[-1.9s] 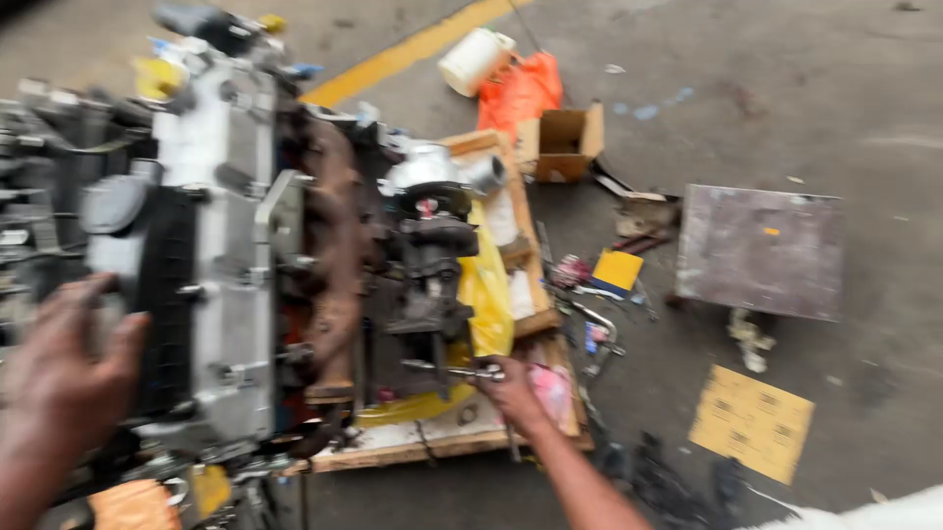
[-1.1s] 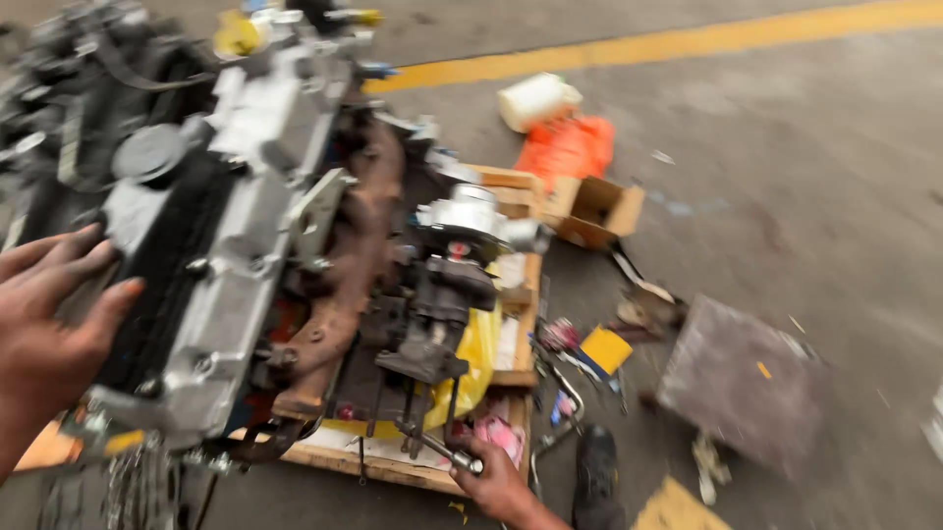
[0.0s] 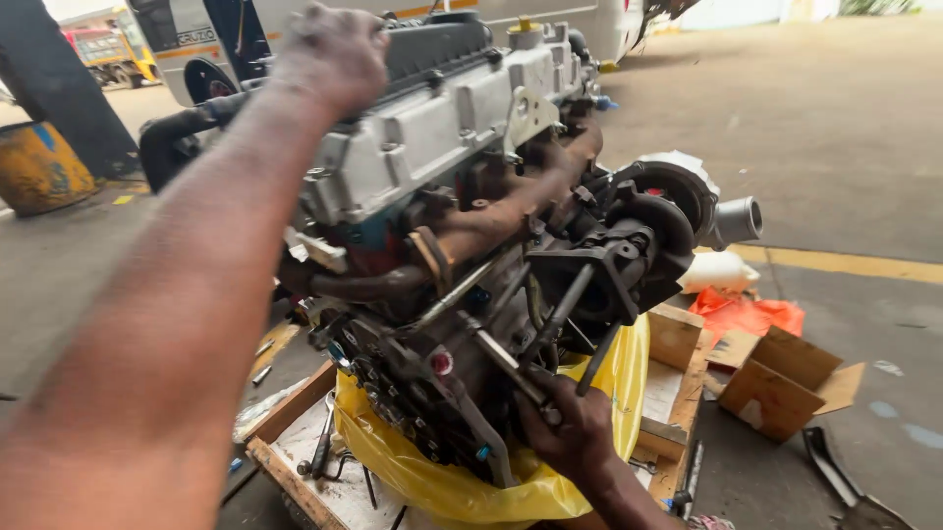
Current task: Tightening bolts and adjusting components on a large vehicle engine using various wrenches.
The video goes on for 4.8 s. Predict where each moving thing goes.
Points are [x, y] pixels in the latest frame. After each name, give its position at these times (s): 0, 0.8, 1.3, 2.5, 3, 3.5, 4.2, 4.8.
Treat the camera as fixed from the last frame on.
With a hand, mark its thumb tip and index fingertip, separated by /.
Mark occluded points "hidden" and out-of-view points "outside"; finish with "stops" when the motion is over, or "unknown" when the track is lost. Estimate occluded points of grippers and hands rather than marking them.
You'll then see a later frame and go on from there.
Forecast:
long-handled socket wrench with extension: [542, 403] [559, 388] [589, 392] [559, 352] [560, 343] [572, 354] [576, 353] [569, 345]
left hand: [388, 35]/[371, 34] [405, 46]/[375, 13] [421, 68]/[377, 28] [422, 73]/outside [547, 511]/[520, 441] [500, 511]/[500, 440] [504, 309]/[498, 293] [507, 307]/[494, 292]
right hand: [518, 399]/[526, 375] [526, 389]/[539, 380] [556, 394]/[558, 377] [533, 351]/[566, 343] [561, 355]/[566, 332] [581, 329]/[571, 342] [577, 365]/[565, 337] [562, 355]/[567, 337]

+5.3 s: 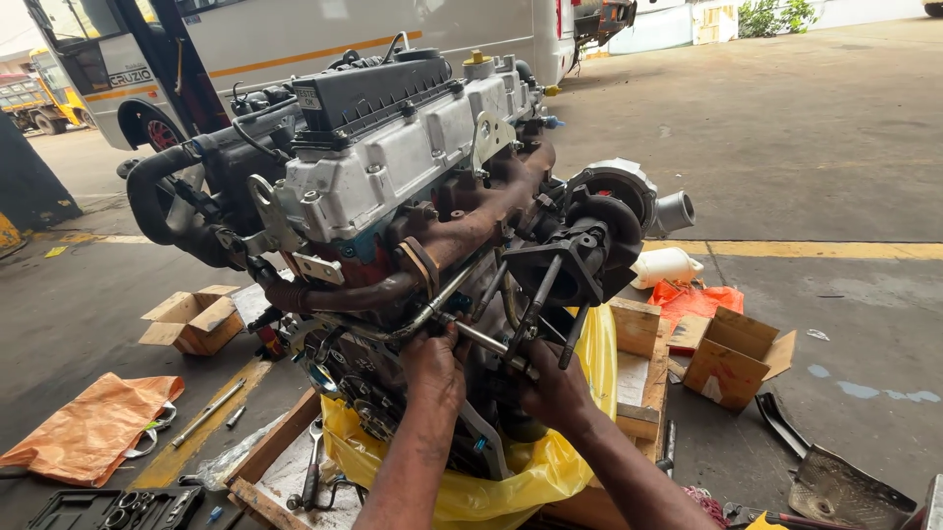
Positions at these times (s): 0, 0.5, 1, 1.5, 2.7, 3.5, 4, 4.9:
long-handled socket wrench with extension: [516, 361] [524, 366] [592, 445] [602, 441] [613, 426] [617, 423] [621, 420] [610, 416]
left hand: [455, 329]/[447, 311] [433, 306]/[443, 297] [436, 298]/[439, 291] [428, 309]/[431, 310] [435, 321]/[439, 311] [433, 325]/[439, 317] [432, 309]/[438, 301] [422, 304]/[435, 304]
right hand: [514, 366]/[519, 353] [507, 368]/[519, 367] [582, 459]/[588, 440] [589, 455]/[598, 431] [604, 441]/[612, 422] [604, 437]/[610, 417] [604, 433]/[609, 413] [594, 426]/[602, 406]

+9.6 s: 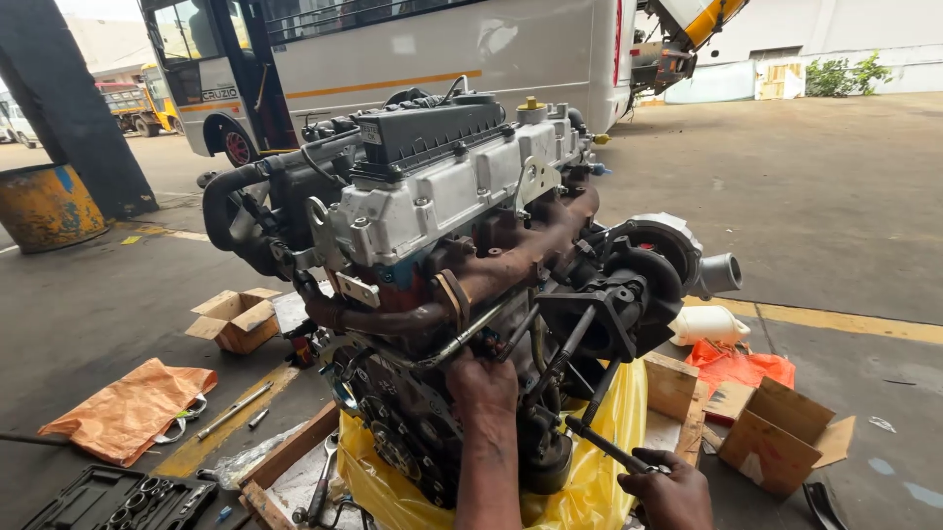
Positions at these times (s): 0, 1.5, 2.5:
left hand: [457, 334]/[466, 324] [550, 435]/[537, 443] [488, 357]/[493, 362]
right hand: [624, 477]/[634, 458] [444, 341]/[449, 338] [441, 355]/[444, 353]

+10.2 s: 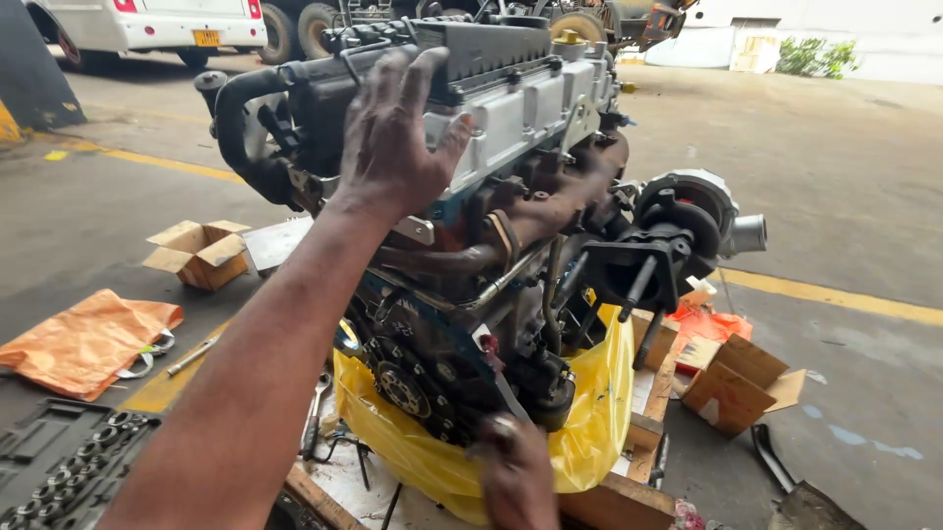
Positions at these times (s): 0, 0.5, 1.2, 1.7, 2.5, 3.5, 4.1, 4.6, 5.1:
silver ring spanner: [558, 393] [450, 369] [476, 357] [482, 352] [477, 353] [481, 359] [473, 358] [460, 350] [461, 346]
left hand: [464, 116]/[434, 48] [471, 77]/[447, 6] [455, 114]/[457, 45] [455, 116]/[454, 49] [462, 107]/[460, 27] [461, 112]/[456, 38] [455, 114]/[453, 37] stops
right hand: [491, 434]/[487, 431] [458, 367]/[443, 369] [488, 335]/[470, 341] [499, 319]/[480, 338] [489, 331]/[467, 343] [502, 334]/[479, 346] [494, 333]/[468, 350] [492, 328]/[464, 339] [491, 329]/[463, 341]

